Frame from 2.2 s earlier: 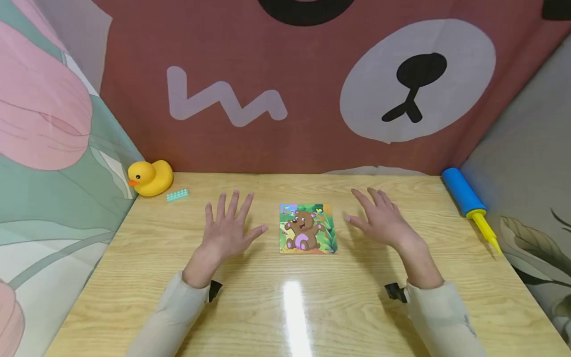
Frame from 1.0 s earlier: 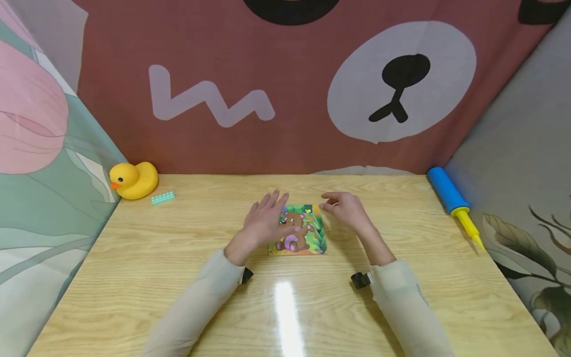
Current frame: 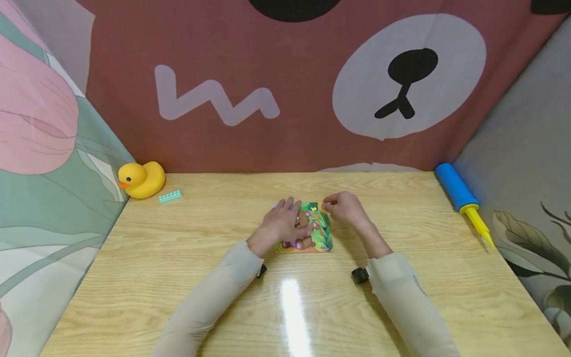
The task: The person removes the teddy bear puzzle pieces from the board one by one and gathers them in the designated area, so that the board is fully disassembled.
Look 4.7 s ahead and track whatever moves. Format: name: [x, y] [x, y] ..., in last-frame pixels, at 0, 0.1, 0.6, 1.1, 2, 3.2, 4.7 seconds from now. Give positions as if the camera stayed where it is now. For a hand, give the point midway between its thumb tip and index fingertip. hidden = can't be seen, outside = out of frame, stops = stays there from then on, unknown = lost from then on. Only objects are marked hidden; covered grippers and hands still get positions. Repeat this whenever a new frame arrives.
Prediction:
green and orange corner puzzle piece: [318, 209] [318, 209] [318, 209] [316, 209] [317, 209] [316, 209] [339, 208]
right hand: [325, 203] [325, 204] [323, 206] [322, 206] [323, 206] [321, 206] [346, 199]

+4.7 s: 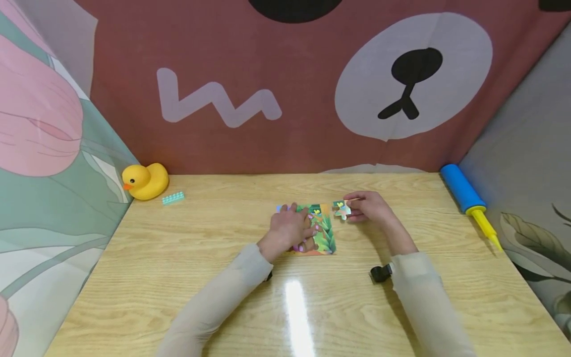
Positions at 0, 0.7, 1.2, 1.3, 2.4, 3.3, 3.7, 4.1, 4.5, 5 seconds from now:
green and orange corner puzzle piece: [342, 209] [372, 208] [387, 210] [390, 210] [397, 211] hidden hidden [395, 211] stops
left hand: [315, 219] [316, 219] [316, 219] [315, 219] [316, 219] [310, 217] [301, 218] stops
right hand: [349, 201] [380, 199] [395, 201] [396, 201] [409, 199] [377, 188] [350, 188] [332, 194] [319, 205] [314, 208]

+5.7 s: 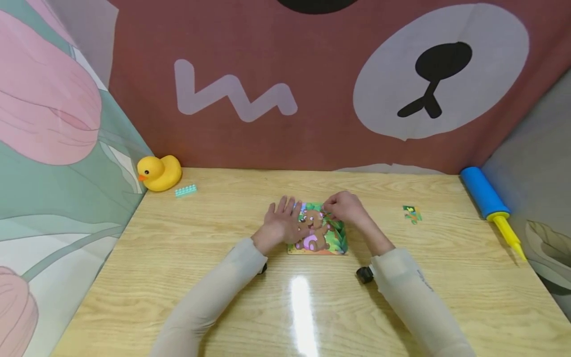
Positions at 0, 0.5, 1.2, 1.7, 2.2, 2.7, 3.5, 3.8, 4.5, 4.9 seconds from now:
puzzle piece with bear's head and green leaves: [314, 210] [314, 210] [314, 209] [314, 209] [315, 208] [320, 205] [339, 203] [347, 204] [362, 205] [373, 206]
right hand: [326, 208] [324, 206] [323, 204] [325, 204] [326, 203] [330, 199] [350, 197] [357, 197] [374, 199] [386, 201]

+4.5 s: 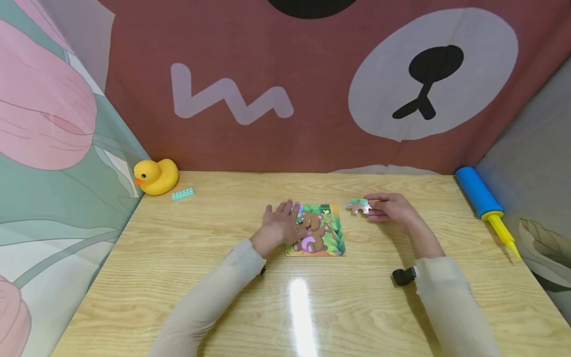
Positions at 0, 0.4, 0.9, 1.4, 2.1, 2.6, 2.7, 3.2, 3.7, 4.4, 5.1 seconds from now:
puzzle piece with bear's head and green leaves: [359, 206] [369, 206] [379, 210] stops
right hand: [371, 200] [382, 201] [391, 203] [395, 204] [400, 199] [380, 195] [374, 195] [351, 195] [324, 203] [306, 218] [304, 217]

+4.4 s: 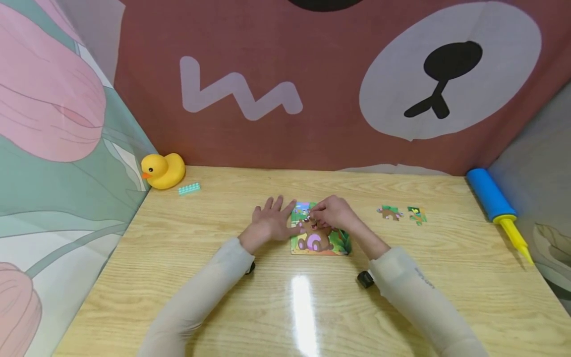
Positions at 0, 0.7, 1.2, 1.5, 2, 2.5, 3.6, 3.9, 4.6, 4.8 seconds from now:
blue sky corner puzzle piece: [301, 210] [301, 211] [302, 210] [311, 204] [328, 197] [346, 195] [366, 208] stops
right hand: [313, 216] [310, 215] [313, 211] [321, 205] [340, 197] [356, 192] [375, 200] [374, 203] stops

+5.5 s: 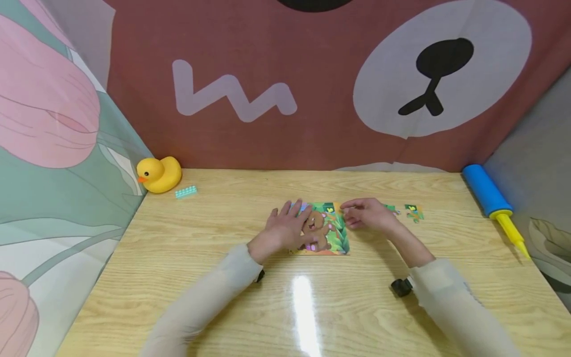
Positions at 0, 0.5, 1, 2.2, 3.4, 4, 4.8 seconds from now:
left hand: [317, 220] [324, 225] [321, 226] [322, 224] [324, 225] [325, 228] [324, 232]

